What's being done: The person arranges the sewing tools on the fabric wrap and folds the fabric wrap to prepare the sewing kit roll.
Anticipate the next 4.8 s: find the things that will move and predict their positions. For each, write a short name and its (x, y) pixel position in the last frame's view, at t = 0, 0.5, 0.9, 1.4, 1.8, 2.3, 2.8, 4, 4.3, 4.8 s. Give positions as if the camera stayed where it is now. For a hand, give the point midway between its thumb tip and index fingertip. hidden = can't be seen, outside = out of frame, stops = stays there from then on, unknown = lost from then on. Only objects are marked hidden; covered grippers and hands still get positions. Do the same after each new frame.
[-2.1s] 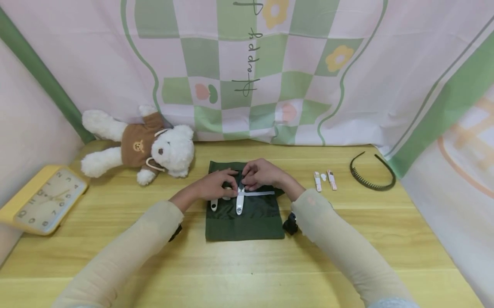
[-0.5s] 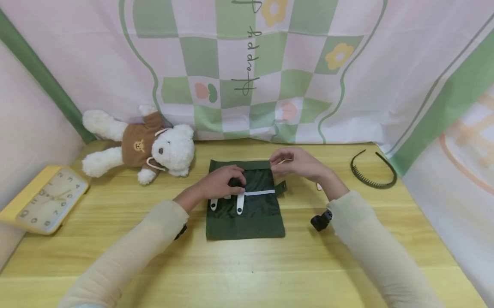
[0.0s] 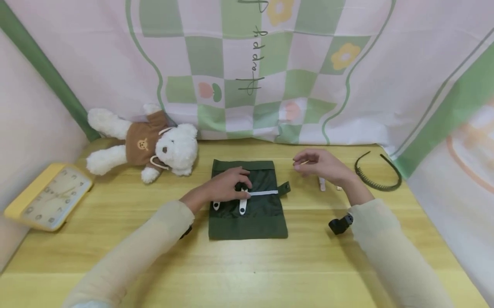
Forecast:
pale pink nail clipper: (323, 184) (323, 184) (323, 184) (323, 182) (321, 183) (321, 185) (320, 185) (299, 173) (294, 168) (278, 166)
right hand: (304, 163) (319, 167) (326, 167) (330, 171) (328, 174) (327, 175) (325, 178) (308, 162) (304, 156) (293, 155)

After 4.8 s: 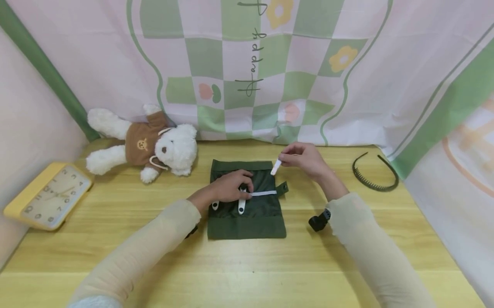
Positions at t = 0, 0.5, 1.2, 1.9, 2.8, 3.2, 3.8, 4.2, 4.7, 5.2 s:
pale pink nail clipper: (276, 167) (265, 172) (258, 177) (255, 181) (253, 188) (253, 190) stops
left hand: (262, 196) (262, 196) (261, 195) (260, 193) (261, 193) (261, 193) (261, 193) (261, 191) (267, 188) (271, 187)
right hand: (291, 156) (279, 161) (271, 167) (267, 172) (264, 178) (263, 181) (263, 184) (265, 181) (278, 169) (300, 166)

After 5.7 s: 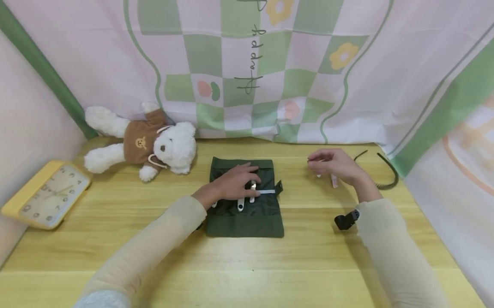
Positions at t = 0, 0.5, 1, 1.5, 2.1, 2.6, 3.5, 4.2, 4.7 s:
small white clip: (318, 175) (318, 175) (318, 172) (316, 173) (307, 169) (292, 167) (271, 172) (262, 179) (261, 182)
right hand: (319, 161) (327, 166) (325, 172) (325, 174) (318, 165) (303, 164) (282, 168) (273, 175) (271, 178)

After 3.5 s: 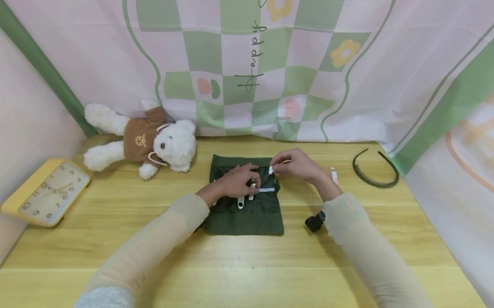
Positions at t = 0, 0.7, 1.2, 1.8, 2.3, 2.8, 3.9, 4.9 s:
small white clip: (271, 170) (262, 178) (261, 180) (261, 184) (262, 183) (262, 176) (261, 181) (261, 181)
right hand: (283, 166) (273, 174) (271, 176) (271, 178) (272, 177) (273, 172) (272, 177) (272, 176)

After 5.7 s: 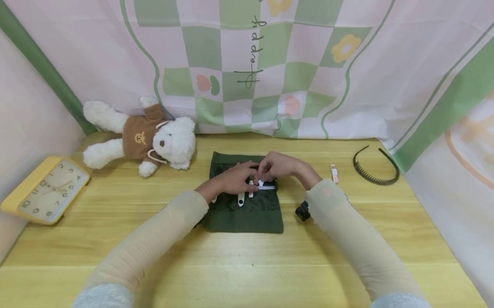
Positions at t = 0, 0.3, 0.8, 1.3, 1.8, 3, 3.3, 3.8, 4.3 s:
right hand: (270, 178) (270, 181) (271, 182) (274, 169) (290, 163) (332, 157) (336, 161) (340, 168) (337, 164)

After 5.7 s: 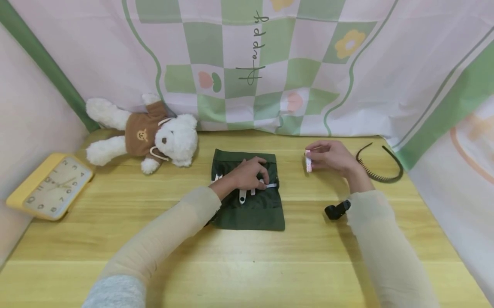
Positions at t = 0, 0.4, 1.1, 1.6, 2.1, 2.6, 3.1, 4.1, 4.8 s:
pink and white nail clipper: (308, 161) (295, 159) (273, 168) (271, 173) (270, 179) (269, 181) (270, 185) stops
left hand: (277, 187) (277, 187) (277, 183) (277, 183) (277, 182) (276, 182) (276, 182) (267, 170) (238, 153)
right hand: (317, 152) (306, 150) (285, 161) (280, 166) (279, 172) (281, 171) (281, 174) (284, 164) (293, 155)

